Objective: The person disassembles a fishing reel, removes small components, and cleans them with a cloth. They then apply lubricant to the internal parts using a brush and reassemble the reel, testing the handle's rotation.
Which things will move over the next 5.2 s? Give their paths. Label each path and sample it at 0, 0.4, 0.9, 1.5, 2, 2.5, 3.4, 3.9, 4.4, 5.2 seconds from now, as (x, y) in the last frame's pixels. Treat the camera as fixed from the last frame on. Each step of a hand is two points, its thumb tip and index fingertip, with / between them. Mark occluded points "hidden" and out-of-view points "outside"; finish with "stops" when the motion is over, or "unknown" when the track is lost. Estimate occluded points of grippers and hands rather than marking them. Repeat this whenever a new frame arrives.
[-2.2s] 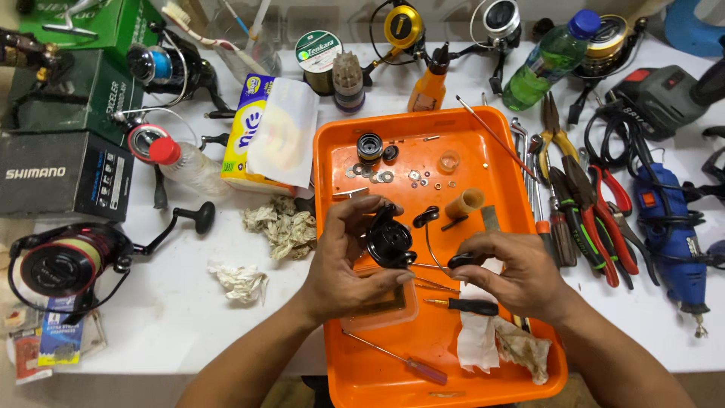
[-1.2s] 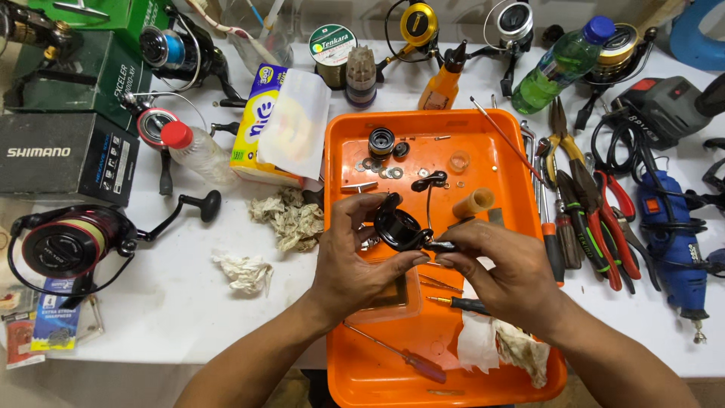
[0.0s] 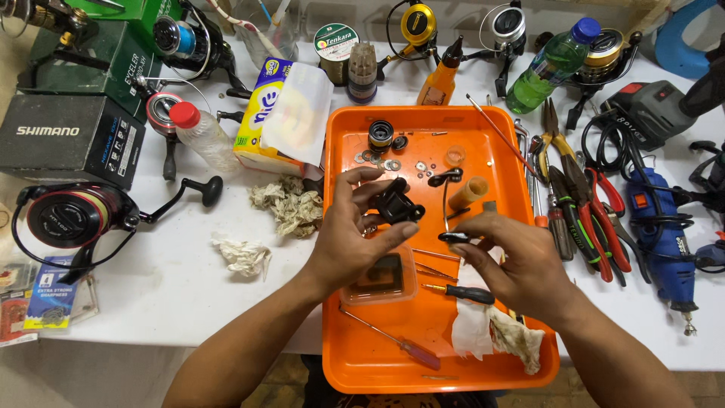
black fishing reel rotor: (393, 204) (390, 201) (397, 176) (381, 156) (479, 35) (386, 116) (362, 169) (382, 189) stops
bail wire with black end arms: (445, 210) (444, 222) (445, 228) (450, 232) stops
long red paintbrush: (503, 138) (503, 138) (503, 138) (503, 138) (503, 138) (503, 138) (567, 146) (561, 141) (518, 148) (590, 146)
left hand: (411, 228)/(377, 172) (405, 221)/(379, 175) (422, 202)/(384, 147) (398, 177)/(362, 140) (508, 52)/outside (411, 126)/(375, 94) (364, 182)/(343, 153) (394, 210)/(368, 172) (399, 213)/(368, 170) (401, 213)/(370, 176)
right hand: (454, 245)/(450, 225) (443, 252)/(441, 245) (442, 264)/(444, 250) (531, 134)/(533, 139) (175, 362)/(147, 267) (524, 62)/(535, 56) (570, 140)/(558, 134) (541, 150)/(524, 148) (504, 158)/(497, 162) (552, 156)/(535, 152)

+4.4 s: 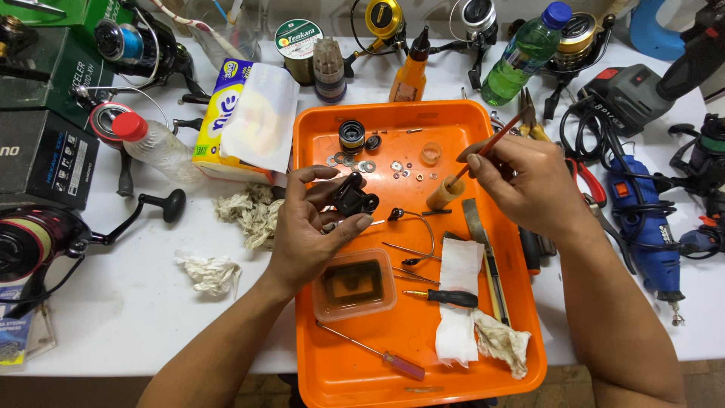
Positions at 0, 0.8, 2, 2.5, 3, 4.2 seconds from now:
black fishing reel rotor: (352, 197) (355, 198) (365, 212) (360, 207) (367, 209) (353, 198)
long red paintbrush: (492, 144) (561, 140) (504, 225) (505, 233) (467, 257) (522, 237)
left hand: (369, 220)/(335, 176) (371, 220)/(337, 182) (390, 241)/(343, 182) (381, 228)/(347, 186) (371, 221)/(351, 195) (358, 209)/(335, 188)
right hand: (477, 155)/(471, 160) (525, 152)/(509, 148) (473, 226)/(459, 217) (481, 228)/(470, 217) (460, 247)/(445, 233) (517, 212)/(513, 205)

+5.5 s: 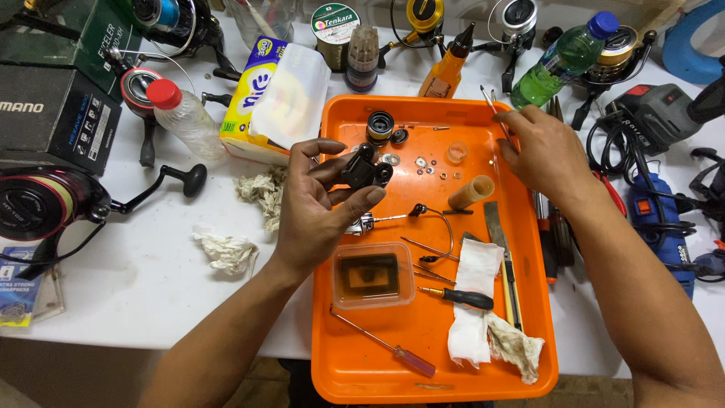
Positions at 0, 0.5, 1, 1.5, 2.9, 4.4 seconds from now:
black fishing reel rotor: (362, 170) (371, 177) (373, 180) (379, 186) (388, 196) (385, 203)
bail wire with black end arms: (449, 230) (449, 230) (443, 221) (440, 212) (414, 182) (407, 188)
left hand: (378, 194)/(342, 155) (386, 198)/(353, 157) (389, 204)/(357, 158) (395, 216)/(365, 160) (405, 226)/(376, 167) (407, 241)/(363, 170)
right hand: (501, 141)/(497, 117) (465, 170)/(472, 149) (444, 265)/(454, 261) (442, 252)/(445, 240) (427, 228)/(433, 217) (431, 234)/(430, 221)

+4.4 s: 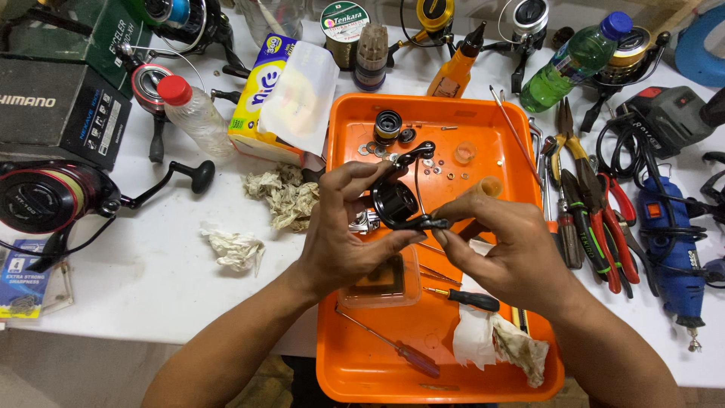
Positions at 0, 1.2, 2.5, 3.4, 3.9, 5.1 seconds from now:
black fishing reel rotor: (393, 202) (412, 252) (410, 244) (409, 237) (407, 230) (410, 254)
bail wire with black end arms: (417, 187) (436, 250) (424, 236) (425, 227) (426, 228) (436, 241)
long red paintbrush: (517, 137) (517, 137) (517, 137) (517, 137) (517, 137) (583, 179)
left hand: (414, 240)/(372, 169) (427, 283)/(414, 232) (424, 279)/(418, 223) (422, 272)/(417, 215) (421, 269)/(403, 197) (417, 278)/(412, 233)
right hand: (438, 233)/(437, 220) (462, 220)/(462, 204) (445, 208)/(449, 192) (442, 203)/(447, 188) (444, 206)/(445, 193) (571, 141)/(570, 126)

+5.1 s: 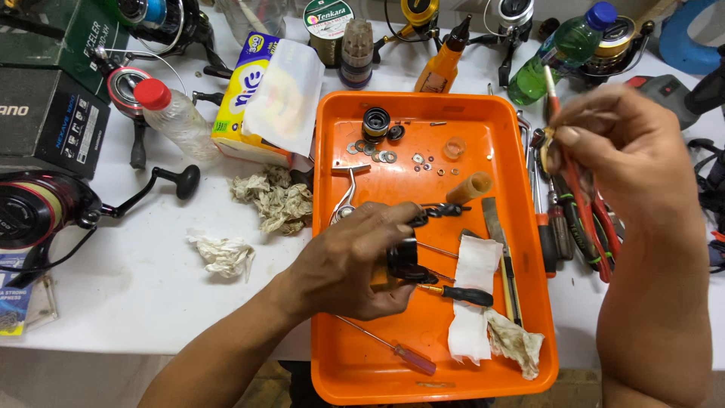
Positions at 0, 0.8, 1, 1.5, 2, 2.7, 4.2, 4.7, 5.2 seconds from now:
black fishing reel rotor: (402, 254) (390, 226) (390, 226) (404, 244) (394, 232) (397, 235) (395, 233) (399, 237) (400, 237)
bail wire with black end arms: (427, 240) (404, 219) (405, 219) (419, 236) (417, 228) stops
long red paintbrush: (572, 172) (517, 140) (539, 141) (597, 209) (517, 283) (532, 281) (501, 290) (511, 289) (521, 294)
left hand: (410, 277)/(402, 234) (406, 264)/(382, 196) (403, 266)/(383, 196) (416, 282)/(399, 212) (412, 275)/(383, 197) (417, 279)/(387, 200) (412, 274)/(385, 202) (414, 280)/(387, 204) (418, 282)/(391, 206)
right hand: (559, 134)/(558, 119) (493, 160)/(493, 169) (515, 153)/(505, 154) (570, 213)/(539, 198) (487, 268)/(471, 243) (481, 255)/(475, 234) (465, 266)/(456, 245) (475, 266)/(472, 244) (482, 276)/(484, 251)

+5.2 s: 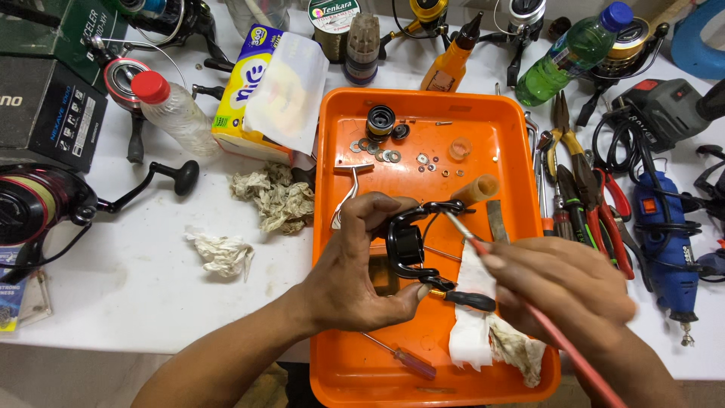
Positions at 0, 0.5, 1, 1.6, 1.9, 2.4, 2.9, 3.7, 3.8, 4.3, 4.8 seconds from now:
black fishing reel rotor: (404, 243) (395, 231) (399, 242) (405, 245) (402, 244) (402, 239) (403, 239) (404, 238) (403, 238) (405, 243) (408, 245)
bail wire with black end arms: (425, 236) (415, 220) (415, 234) (426, 236) (424, 236) (423, 233) (422, 231) (420, 229) (420, 229) (422, 237) (424, 242)
long red paintbrush: (529, 306) (571, 159) (505, 129) (509, 136) stops
left hand: (421, 289)/(395, 210) (415, 274)/(387, 197) (414, 281)/(395, 215) (419, 288)/(398, 207) (415, 286)/(398, 206) (415, 281)/(398, 204) (415, 275)/(405, 204) (417, 271)/(410, 209) (417, 271)/(409, 207) (417, 277)/(412, 216) (422, 281)/(416, 221)
right hand: (488, 285)/(491, 260) (550, 138)/(547, 124) (518, 144)/(490, 125) (485, 194)/(469, 159) (451, 219)/(447, 197) (442, 208)/(442, 200) (435, 203)/(436, 197) (429, 201)/(425, 192) (429, 202)/(422, 189) (432, 206)/(421, 192) (450, 209)/(420, 208)

